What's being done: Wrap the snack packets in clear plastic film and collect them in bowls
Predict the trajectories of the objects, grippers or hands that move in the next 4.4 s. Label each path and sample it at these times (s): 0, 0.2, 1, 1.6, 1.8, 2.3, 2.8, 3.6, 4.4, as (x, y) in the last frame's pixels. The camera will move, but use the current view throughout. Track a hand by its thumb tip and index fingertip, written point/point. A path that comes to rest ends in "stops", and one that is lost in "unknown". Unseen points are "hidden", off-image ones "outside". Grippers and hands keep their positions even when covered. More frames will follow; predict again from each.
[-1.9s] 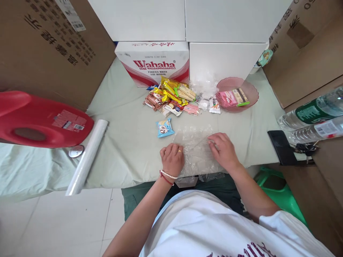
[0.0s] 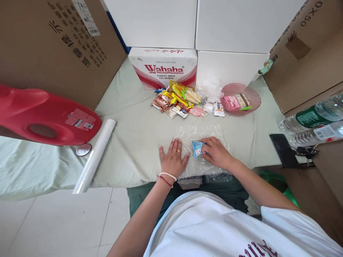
blue snack packet: (199, 149) (199, 149) (202, 148) (203, 148) (203, 148) (201, 148) (200, 149) (202, 147) (194, 143)
clear plastic film sheet: (203, 153) (201, 152) (199, 142) (196, 142) (198, 143) (200, 147) (199, 148) (206, 147) (194, 143)
left hand: (188, 153)/(182, 141) (181, 151)/(178, 141) (176, 143)/(174, 142) (198, 163)/(207, 151) (198, 158)/(205, 146) (191, 159)/(203, 154) (189, 147)/(185, 147) (205, 160)/(209, 151) (164, 158)/(170, 157)
right hand: (202, 154)/(202, 154) (204, 156)/(203, 155) (221, 143)/(216, 142) (204, 132)/(202, 127) (200, 134)/(199, 130) (205, 153)/(194, 151) (204, 154)/(195, 155) (219, 147)/(218, 148) (186, 158)/(187, 147)

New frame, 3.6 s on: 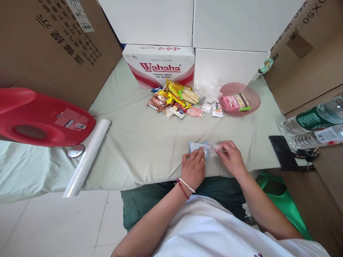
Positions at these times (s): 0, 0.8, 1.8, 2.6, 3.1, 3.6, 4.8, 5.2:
blue snack packet: (199, 149) (190, 146) (231, 90) stops
clear plastic film sheet: (203, 149) (191, 145) (232, 91) hidden hidden hidden hidden hidden
clear plastic film sheet: hidden hidden hidden (197, 130) (190, 154) (191, 154) (192, 151) (189, 152)
left hand: (202, 163)/(207, 154) (159, 161)/(165, 160) (166, 160)/(170, 158) (167, 159)/(169, 157) (185, 155)/(182, 155) (183, 155)/(181, 158) (170, 158)/(169, 155) (172, 162)/(171, 153)
right hand: (216, 149)/(216, 150) (182, 160)/(183, 149) (232, 87)/(234, 90) (201, 130)/(203, 130) (196, 154)/(195, 152) (199, 153)/(199, 145) (215, 143)/(216, 143) (209, 146)/(209, 146)

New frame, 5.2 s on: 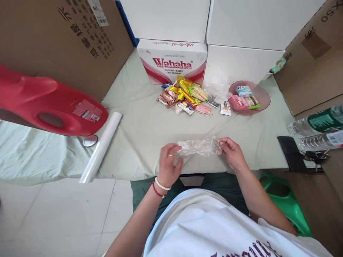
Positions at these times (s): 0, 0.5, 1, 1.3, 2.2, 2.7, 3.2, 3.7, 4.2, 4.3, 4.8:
clear plastic film sheet: (199, 147) (202, 143) (192, 140) (185, 142) (188, 143) (195, 149) (201, 153) (202, 146) (205, 143) (203, 143) (202, 148)
left hand: (182, 156)/(182, 147) (183, 140)/(183, 143) (171, 140)/(172, 143) (162, 137)/(160, 141) (167, 139)/(165, 142) (174, 135)/(171, 139) (199, 153)/(193, 152) (189, 146)/(183, 149) (190, 149)/(187, 154) (184, 149)/(182, 153) (195, 146)/(185, 152)
right hand: (219, 142)/(218, 143) (224, 136)/(223, 136) (191, 152)/(195, 155) (202, 149)/(205, 152) (197, 160)/(190, 161) (215, 149)/(216, 141) (205, 138)/(207, 142) (213, 133)/(214, 139) (216, 136)/(217, 141) (214, 137)/(215, 142) (211, 140)/(213, 145)

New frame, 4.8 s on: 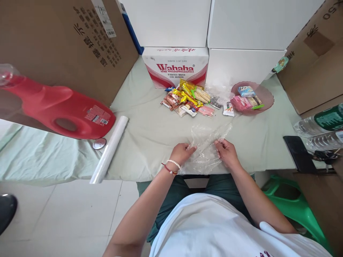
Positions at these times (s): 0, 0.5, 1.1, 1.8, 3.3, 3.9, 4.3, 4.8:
clear plastic film sheet: (206, 148) (197, 150) (191, 147) (195, 148) stops
red and white snack packet: (189, 109) (189, 109) (189, 109) (189, 109) (189, 109) (189, 109) (203, 110) (194, 144)
left hand: (198, 147)/(189, 153) (170, 144)/(170, 151) (167, 149)/(164, 153) (181, 151)/(177, 138) (178, 148)/(173, 136) (178, 148)/(175, 136) unknown
right hand: (214, 141)/(216, 145) (214, 141)/(217, 147) (213, 143)/(214, 138) (225, 143)/(225, 146) (209, 137)/(212, 138) (196, 118)/(196, 108) (206, 112)/(205, 112) (196, 150)/(191, 139)

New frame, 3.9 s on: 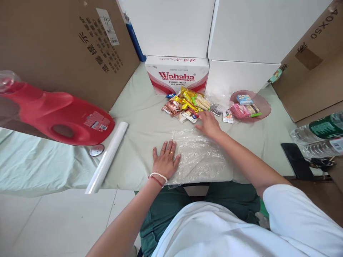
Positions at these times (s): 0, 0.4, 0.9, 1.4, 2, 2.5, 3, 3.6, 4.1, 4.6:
red and white snack packet: (190, 116) (204, 117) (195, 150) (193, 152) (195, 152) (195, 152) (195, 152) (192, 154) (217, 132) (223, 129)
right hand: (197, 124)/(198, 115) (208, 119)/(206, 119) (197, 156)/(192, 145) (195, 157)/(189, 148) (216, 179)/(210, 173) (218, 146)/(217, 150) (208, 123)/(206, 115) (193, 166)/(188, 152) (215, 137)/(212, 129) (205, 109)/(204, 99)

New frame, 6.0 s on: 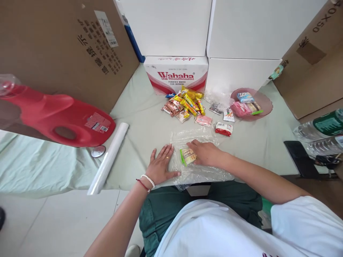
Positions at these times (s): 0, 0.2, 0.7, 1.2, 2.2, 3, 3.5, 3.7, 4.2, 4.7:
clear plastic film sheet: (199, 161) (199, 161) (199, 161) (199, 161) (194, 152) (191, 145) (184, 148) (192, 150) (197, 150) (201, 151)
green-edged cracker packet: (189, 156) (188, 156) (190, 152) (193, 153) (196, 152) (196, 152) (190, 149) (194, 150) (193, 150) (196, 150)
left hand: (180, 174)/(173, 148) (180, 174)/(174, 147) (180, 173)/(174, 147) (180, 173)/(173, 148) (164, 174)/(181, 164) (157, 165)/(161, 160) (188, 161)/(194, 151) (178, 159)/(185, 156) (181, 149)/(180, 149) (205, 165)/(203, 151)
right hand: (195, 163)/(187, 147) (195, 161)/(192, 152) (194, 158)/(195, 149) (196, 160)/(196, 151) (219, 157)/(214, 159) (196, 134)/(192, 124) (197, 152)/(189, 150) (200, 158)/(189, 157) (197, 159)/(188, 157) (217, 147)/(219, 142)

